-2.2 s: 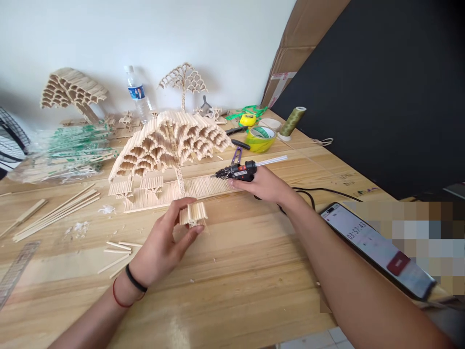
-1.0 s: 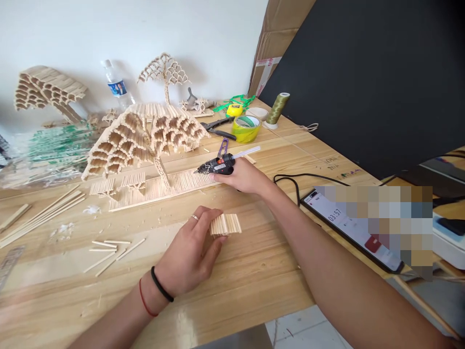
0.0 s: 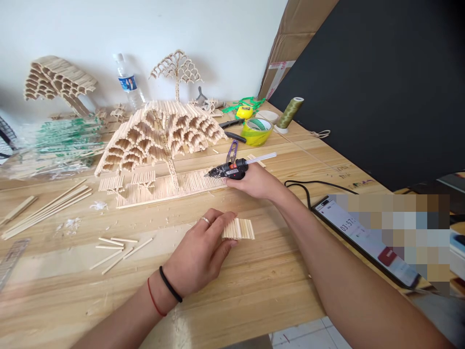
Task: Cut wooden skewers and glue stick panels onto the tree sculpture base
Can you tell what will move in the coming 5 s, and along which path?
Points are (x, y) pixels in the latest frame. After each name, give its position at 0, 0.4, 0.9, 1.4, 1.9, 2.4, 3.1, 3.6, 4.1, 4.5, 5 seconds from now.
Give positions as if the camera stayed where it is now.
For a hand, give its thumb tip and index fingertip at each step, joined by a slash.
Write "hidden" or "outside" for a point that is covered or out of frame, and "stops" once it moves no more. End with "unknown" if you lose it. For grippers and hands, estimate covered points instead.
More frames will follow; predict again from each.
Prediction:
black hot glue gun: (232, 170) (233, 170) (234, 171) (230, 171) (225, 174) (226, 174) (235, 159) stops
miniature stick-panel tree: (238, 229) (238, 229) (238, 229) (239, 229) (238, 229) (237, 229) (203, 163) stops
left hand: (232, 239)/(240, 216) (232, 239)/(240, 217) (232, 239)/(241, 216) (232, 239)/(240, 217) (232, 239)/(240, 217) (228, 236)/(237, 214) (191, 175)/(198, 153) (196, 172)/(201, 152) (193, 174)/(201, 151) stops
right hand: (226, 180)/(227, 181) (228, 182)/(229, 182) (231, 184)/(230, 182) (219, 183)/(217, 181) (218, 185)/(216, 184) (217, 184)/(216, 182) (226, 169)/(224, 165) stops

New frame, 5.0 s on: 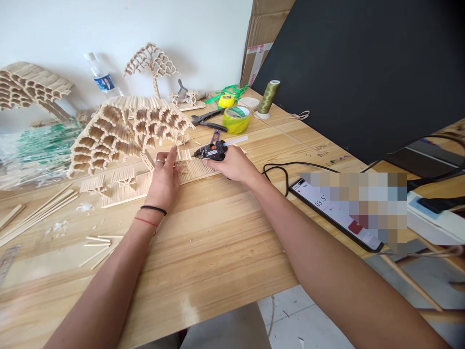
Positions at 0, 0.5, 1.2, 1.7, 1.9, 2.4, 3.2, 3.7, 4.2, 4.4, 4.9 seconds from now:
black hot glue gun: (214, 150) (222, 146) (226, 151) (227, 151) (227, 151) (228, 152) (229, 151) (239, 146) stops
left hand: (174, 170)/(180, 146) (176, 169)/(177, 144) (227, 225)/(237, 224) (231, 230)/(236, 232) stops
right hand: (206, 161)/(206, 159) (212, 157)/(214, 156) (215, 165)/(225, 163) (218, 166)/(227, 163) (219, 165)/(226, 163) (220, 167)/(224, 164) (220, 167)/(229, 165) (225, 162)/(239, 159) (224, 163)/(232, 160) (224, 163)/(232, 160) (228, 165)/(234, 161)

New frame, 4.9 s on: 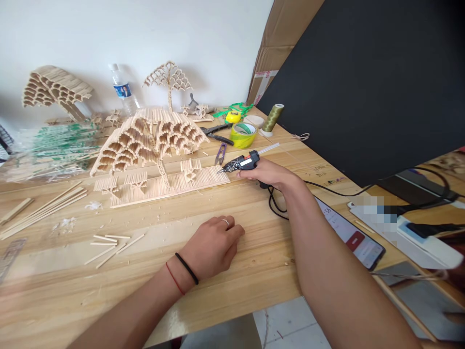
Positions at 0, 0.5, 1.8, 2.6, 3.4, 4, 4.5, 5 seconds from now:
black hot glue gun: (245, 162) (246, 163) (237, 167) (246, 158) (231, 204) (231, 213) (238, 224) (240, 226)
left hand: (236, 238)/(240, 242) (236, 238)/(239, 242) (235, 238)/(240, 241) (237, 239)/(238, 242) (242, 227)/(241, 222) (241, 249)/(235, 235) (242, 264)/(229, 247) (243, 265)/(228, 248)
right hand: (235, 176)/(241, 173) (237, 177)/(237, 173) (228, 180)/(233, 177) (227, 170)/(241, 174) (233, 197)/(214, 202) (215, 156)/(219, 152) unknown

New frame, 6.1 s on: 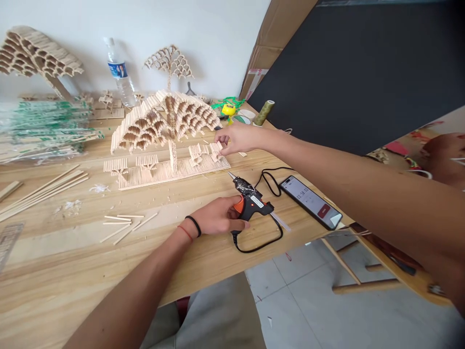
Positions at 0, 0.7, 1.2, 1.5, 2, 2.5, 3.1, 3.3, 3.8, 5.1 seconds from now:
black hot glue gun: (250, 198) (250, 198) (251, 198) (250, 197) (251, 197) (250, 197) (251, 198) (250, 197) (251, 198) (245, 188)
left hand: (252, 226)/(246, 218) (252, 226)/(247, 218) (252, 226)/(245, 218) (251, 226)/(249, 218) (253, 226)/(248, 218) (251, 227)/(249, 218) (252, 227)/(250, 218) (252, 227)/(248, 217) (253, 227)/(251, 217) (257, 214)/(246, 206)

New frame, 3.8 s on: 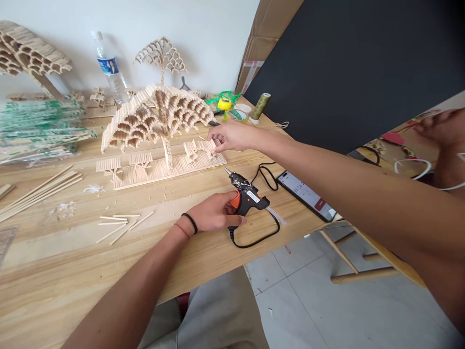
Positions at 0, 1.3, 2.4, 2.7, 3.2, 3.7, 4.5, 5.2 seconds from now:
black hot glue gun: (247, 193) (241, 183) (235, 178) (234, 178) (241, 183) (263, 153) (247, 150) (247, 150)
left hand: (249, 222)/(248, 212) (253, 210)/(242, 201) (247, 210)/(241, 193) (246, 207)/(240, 191) (249, 217)/(243, 197) (212, 194)/(207, 180) (116, 192)/(89, 153) (118, 186)/(104, 156)
right hand: (213, 153)/(209, 144) (213, 155)/(208, 143) (255, 200)/(251, 209) (249, 199)/(247, 214) (240, 200)/(235, 204) (253, 165)/(250, 172) (220, 162)/(216, 149) (215, 168)/(204, 151)

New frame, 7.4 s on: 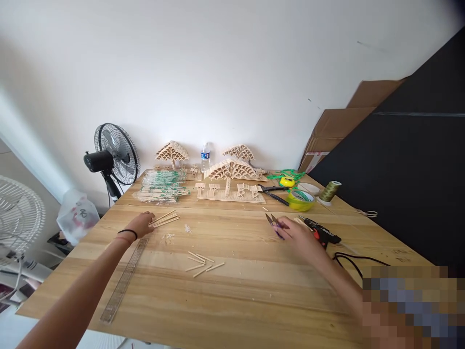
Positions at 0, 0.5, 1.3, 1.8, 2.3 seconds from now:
purple thread snips: (277, 226) (303, 276) (302, 278) stops
bunch of long wooden skewers: (161, 220) (147, 213) (129, 216) (132, 217) (135, 218)
left hand: (152, 228)/(155, 222) (145, 220)/(144, 222) (121, 223)/(121, 224) unknown
right hand: (274, 226)/(275, 230) (299, 277)/(301, 277) (299, 274)/(298, 274) (297, 273)/(295, 273) (297, 273)/(293, 274)

